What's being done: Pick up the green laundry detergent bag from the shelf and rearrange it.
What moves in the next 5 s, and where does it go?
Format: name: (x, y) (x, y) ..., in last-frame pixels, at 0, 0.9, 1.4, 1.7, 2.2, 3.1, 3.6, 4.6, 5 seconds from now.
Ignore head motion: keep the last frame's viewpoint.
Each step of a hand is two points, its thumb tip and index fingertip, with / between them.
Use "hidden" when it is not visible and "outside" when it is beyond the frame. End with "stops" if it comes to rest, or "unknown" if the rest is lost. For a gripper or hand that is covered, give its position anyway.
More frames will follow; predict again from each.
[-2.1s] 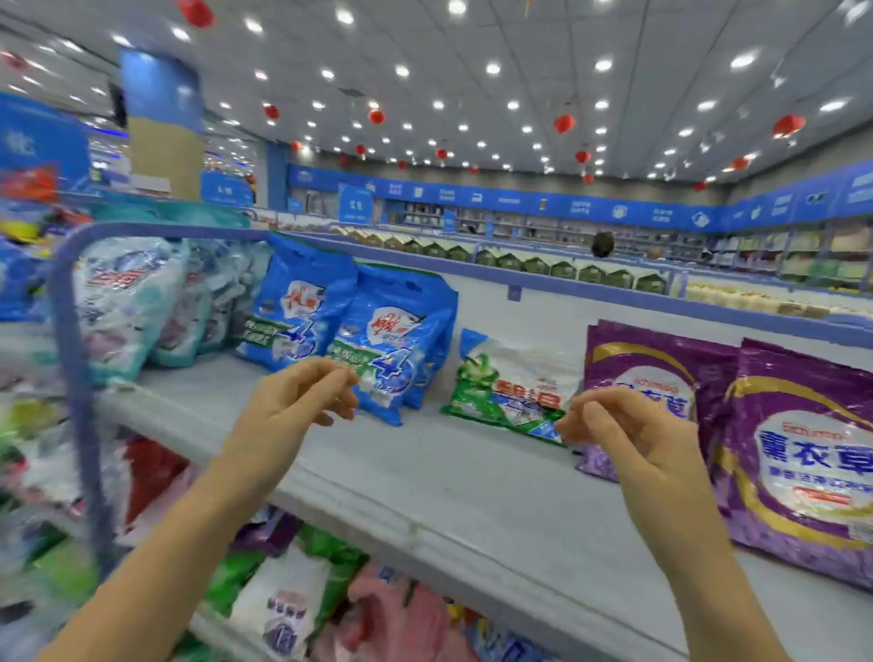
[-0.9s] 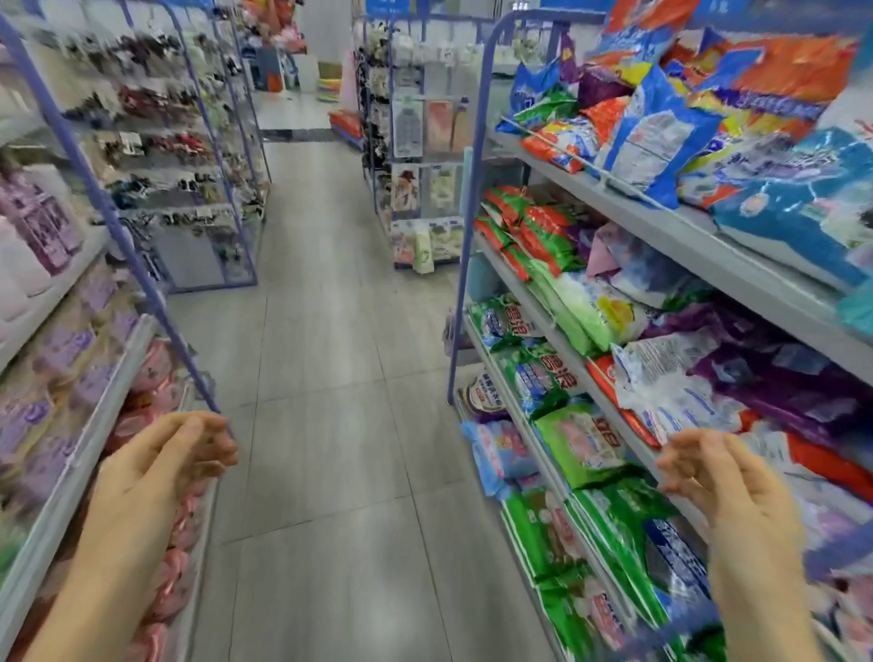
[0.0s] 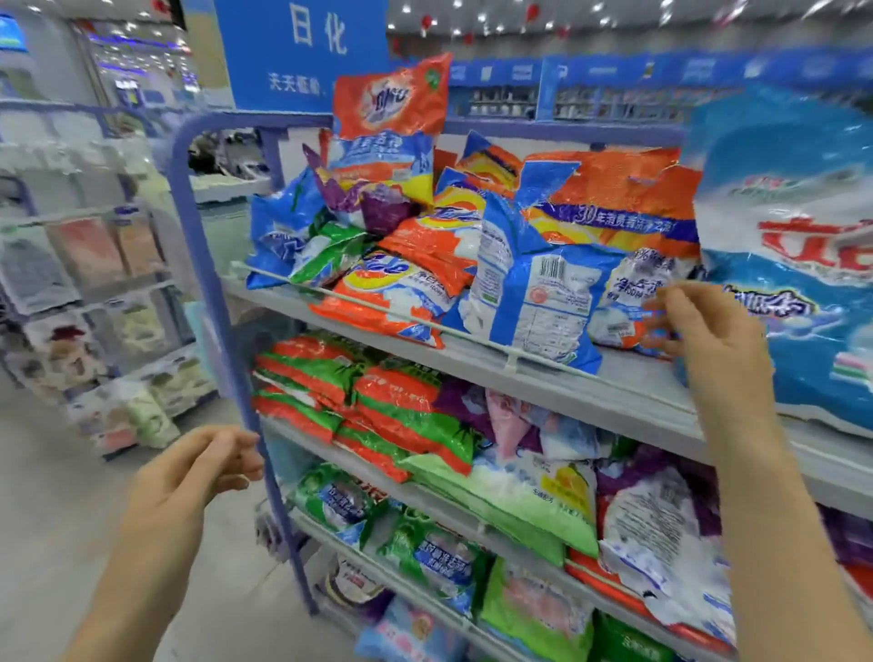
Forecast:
blue Diao laundry detergent bag: (535, 289) (538, 209) (537, 217) (523, 214) (553, 240) (546, 216) (548, 231) (723, 174) hidden
left hand: (223, 428)/(258, 437) (448, 258)/(520, 317) (475, 200)/(511, 199) (491, 161)/(532, 166) (534, 214)/(550, 188) (507, 132)/(518, 150) (497, 160)/(510, 169) (624, 284)/(661, 262) outside
right hand: (667, 286)/(653, 290) (597, 118)/(609, 118) (613, 269)/(603, 225) (633, 210)/(659, 167) (651, 163)/(642, 170) (647, 143)/(642, 135) (651, 141)/(638, 138) outside unknown

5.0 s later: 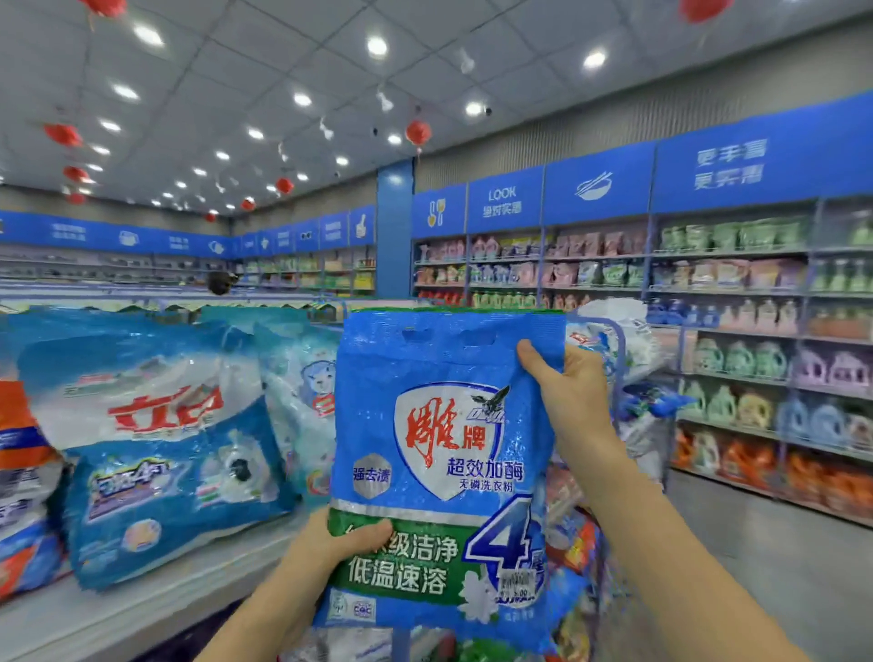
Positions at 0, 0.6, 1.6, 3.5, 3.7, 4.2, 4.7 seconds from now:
blue Diao laundry detergent bag: (443, 471) (567, 404) (416, 370) hidden hidden hidden hidden
left hand: (398, 551)/(397, 517) (546, 449)/(535, 440) (371, 376)/(356, 385) unknown
right hand: (519, 340)/(510, 353) (611, 406)/(592, 415) (421, 377)/(417, 386) outside outside outside unknown

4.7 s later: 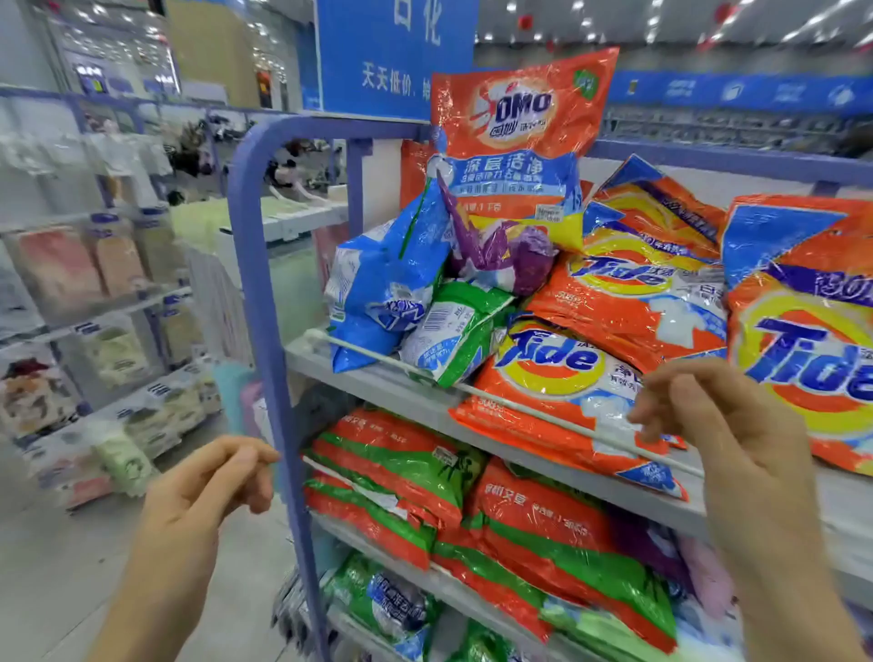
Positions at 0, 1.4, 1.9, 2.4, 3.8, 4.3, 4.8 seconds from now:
purple lavender laundry detergent bag: (498, 251) (614, 190) (683, 332) (827, 310) hidden hidden hidden
left hand: (249, 449)/(278, 455) (546, 256)/(517, 129) unknown
right hand: (675, 369)/(643, 387) (609, 55)/(596, 38) (742, 169)/(764, 190) outside unknown

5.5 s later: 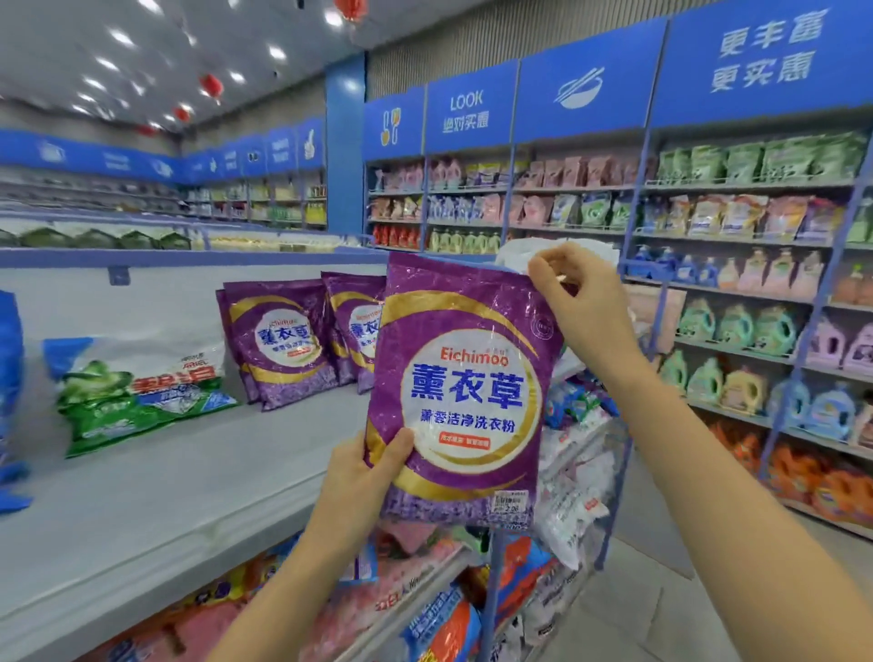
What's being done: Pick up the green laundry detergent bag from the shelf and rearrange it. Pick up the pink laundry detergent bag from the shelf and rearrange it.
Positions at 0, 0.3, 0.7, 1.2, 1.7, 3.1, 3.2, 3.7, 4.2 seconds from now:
purple lavender laundry detergent bag: (461, 392) (374, 316) (313, 331) (305, 356) (301, 352) hidden hidden hidden hidden
left hand: (409, 427)/(422, 433) (336, 349)/(347, 358) (283, 348)/(291, 362) (283, 378)/(275, 385) (278, 380)/(261, 372) unknown
right hand: (528, 257)/(529, 266) (456, 323)/(427, 343) (360, 355)/(355, 349) (345, 369)/(342, 351) (339, 365)/(336, 337) unknown

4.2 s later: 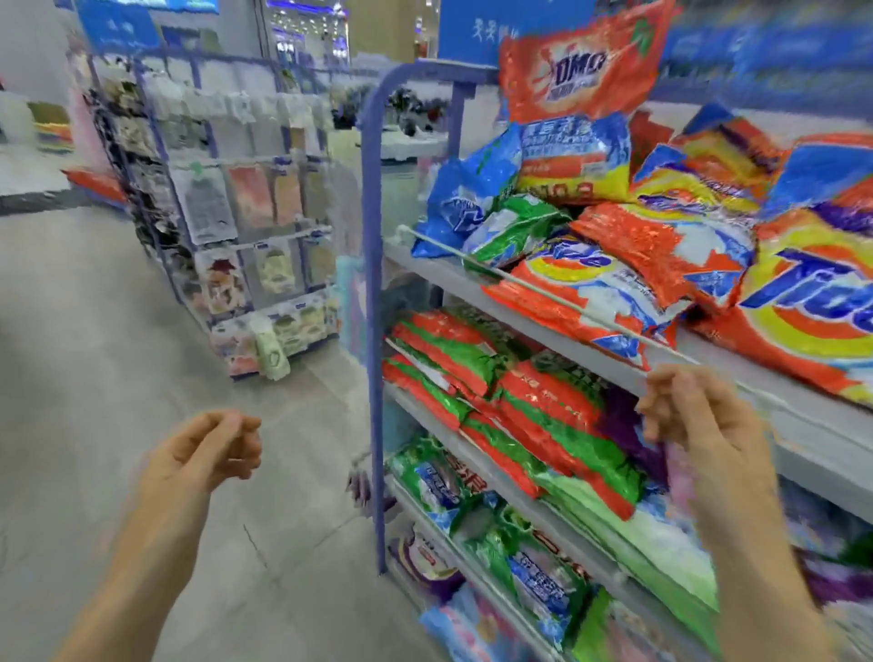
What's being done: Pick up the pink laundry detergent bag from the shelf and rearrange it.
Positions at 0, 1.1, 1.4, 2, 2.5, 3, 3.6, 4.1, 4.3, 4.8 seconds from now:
green and white Ariel detergent bag: (516, 232) (518, 212) (532, 196) (596, 79) (742, 91) (699, 207) (692, 219) (701, 190) (696, 183) outside
left hand: (232, 416)/(257, 426) (476, 193)/(476, 142) (476, 190)/(476, 141) (515, 165)/(522, 130) (634, 108)/(640, 121) (738, 112)/(724, 111) (617, 228)/(624, 212) (584, 233)/(613, 163) (572, 245)/(611, 171) (763, 235)/(798, 270)
right hand: (689, 367)/(638, 378) (547, 188)/(541, 160) (550, 144)/(552, 143) outside/(648, 9) outside (815, 151)/(842, 145) (808, 138)/(809, 141) (866, 79)/(872, 82) (854, 40)/outside outside

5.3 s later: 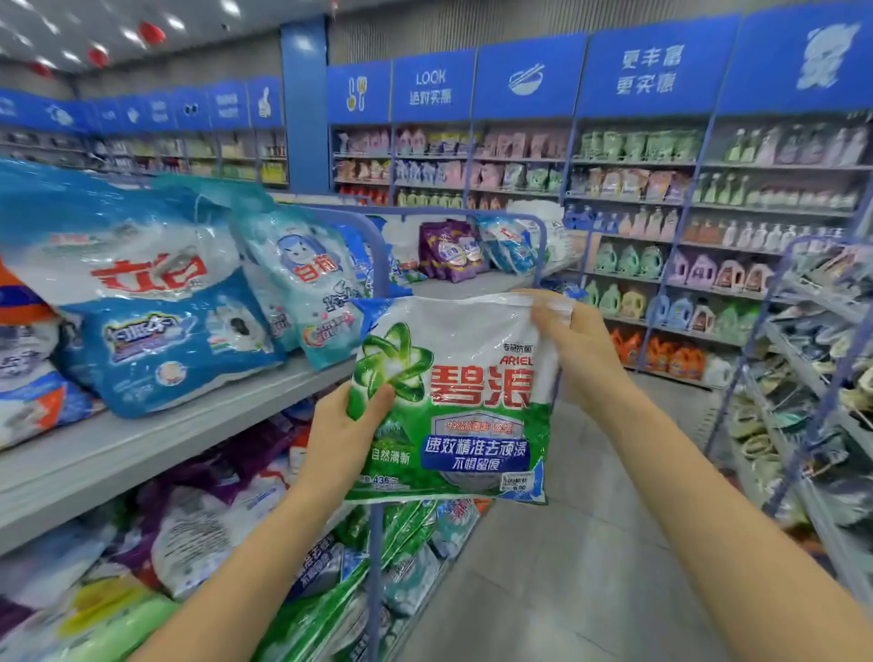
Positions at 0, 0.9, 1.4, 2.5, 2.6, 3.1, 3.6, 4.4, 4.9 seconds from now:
green and white Ariel detergent bag: (454, 400) (504, 290) (456, 258) (418, 264) (426, 261) (481, 245) hidden hidden hidden
left hand: (389, 382)/(390, 402) (484, 277)/(482, 288) (445, 245)/(425, 255) (398, 252)/(379, 254) (404, 245)/(385, 245) (453, 256)/(459, 253) (566, 513)/(562, 479) unknown
right hand: (531, 301)/(512, 297) (536, 298)/(532, 294) (480, 264)/(477, 260) (434, 260)/(428, 251) (439, 249)/(434, 240) (485, 236)/(487, 241) (481, 362)/(489, 377) (190, 612)/(229, 637) outside

